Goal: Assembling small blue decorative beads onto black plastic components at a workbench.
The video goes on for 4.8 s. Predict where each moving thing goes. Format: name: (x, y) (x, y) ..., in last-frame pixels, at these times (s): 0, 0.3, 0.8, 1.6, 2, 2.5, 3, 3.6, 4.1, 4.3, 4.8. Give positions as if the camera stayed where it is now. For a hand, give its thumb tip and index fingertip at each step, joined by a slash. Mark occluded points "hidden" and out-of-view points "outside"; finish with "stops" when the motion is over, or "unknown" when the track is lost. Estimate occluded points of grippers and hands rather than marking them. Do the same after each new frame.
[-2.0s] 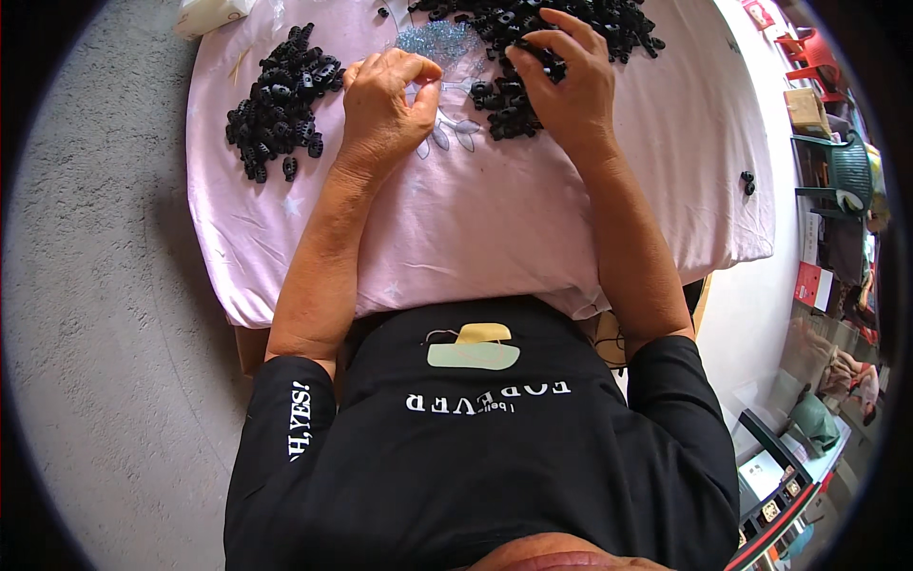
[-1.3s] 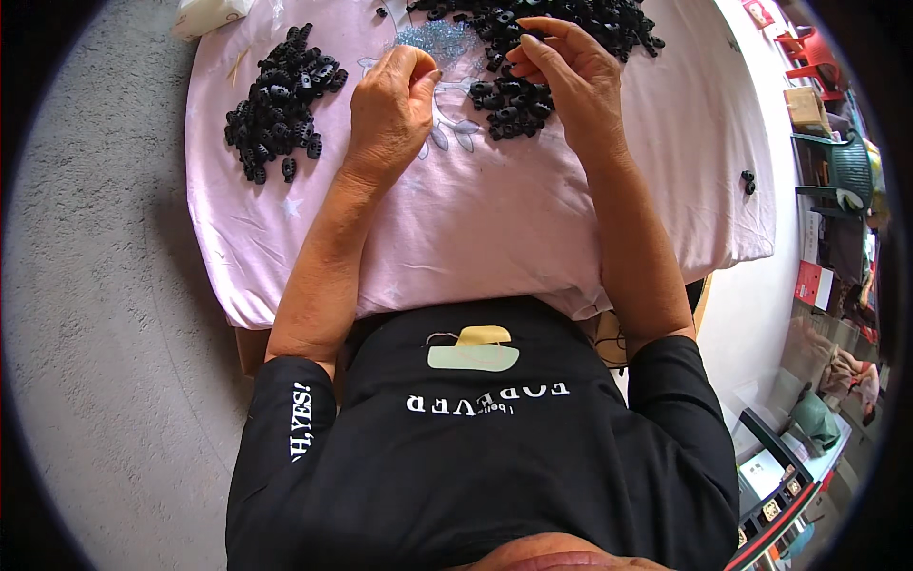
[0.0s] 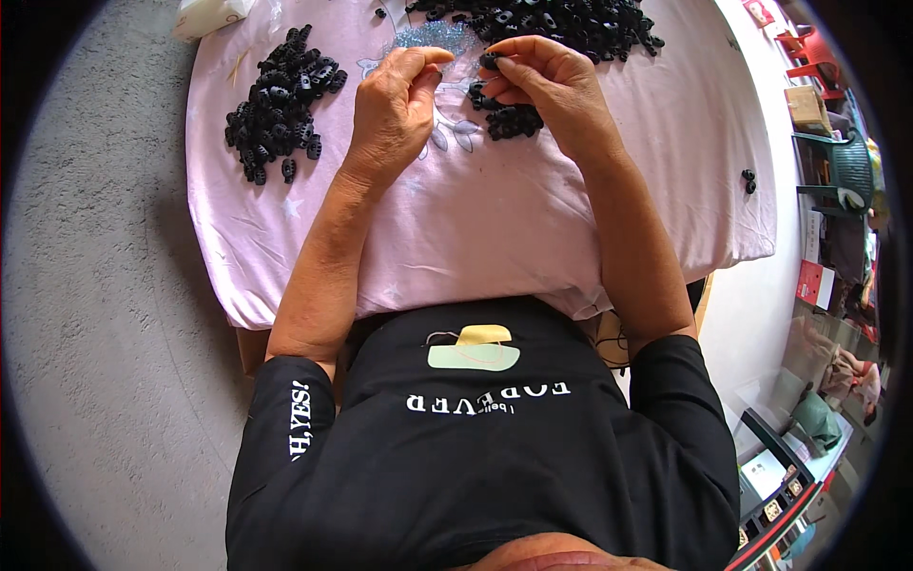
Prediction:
black oval plastic housing: (488, 61) (484, 66) (477, 69) (474, 77) (479, 74) (471, 82) (464, 87) (471, 78) stops
tiny silvery-blue bead: hidden (445, 74) (464, 78) (460, 79) (458, 80) (454, 75) (453, 75) (457, 74) (459, 70) (460, 72) hidden
left hand: (435, 72)/(445, 63) (441, 75)/(447, 68) (461, 83)/(463, 73) (457, 85)/(466, 79) (451, 75)/(457, 69) (446, 69)/(451, 59) (447, 69)/(451, 61) (449, 73)/(458, 67) stops
right hand: (501, 59)/(488, 51) (494, 64)/(484, 58) (484, 73)/(477, 63) (476, 83)/(469, 71) (480, 77)/(473, 62) (472, 92)/(471, 71) (471, 96)/(467, 63) (475, 90)/(469, 69) stops

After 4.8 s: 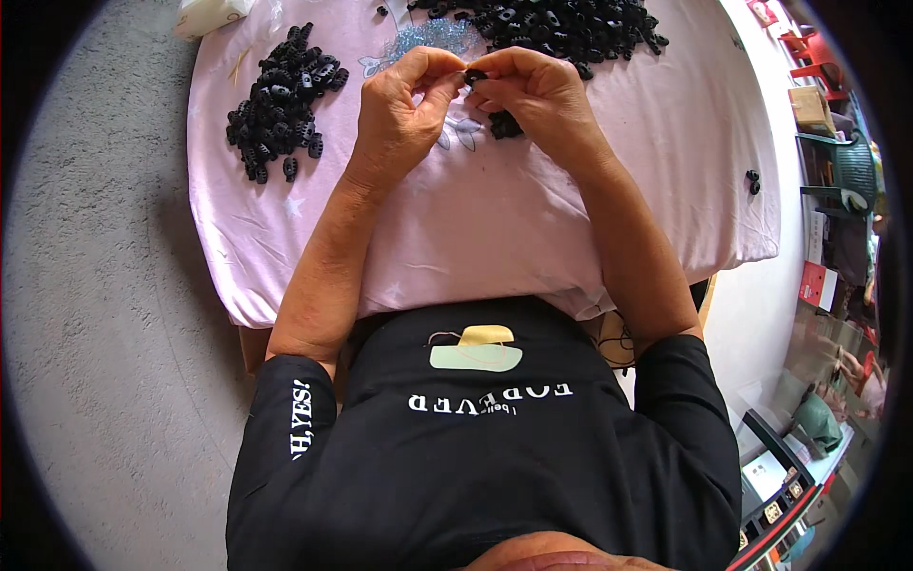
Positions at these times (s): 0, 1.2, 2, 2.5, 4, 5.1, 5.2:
black oval plastic housing: (474, 77) (498, 54) (489, 60) (481, 68) stops
small black plastic insert: hidden (481, 100) (478, 79) (455, 64) (461, 68) (447, 62) (448, 63)
left hand: (453, 76)/(459, 71) (481, 111)/(480, 98) (467, 79)/(465, 75) (450, 67)/(457, 58) (453, 70)/(460, 61) (449, 64)/(453, 59) (448, 64)/(452, 59)
right hand: (474, 87)/(468, 69) (498, 60)/(493, 50) (490, 66)/(486, 56) (485, 70)/(473, 57) (480, 77)/(470, 65) stops

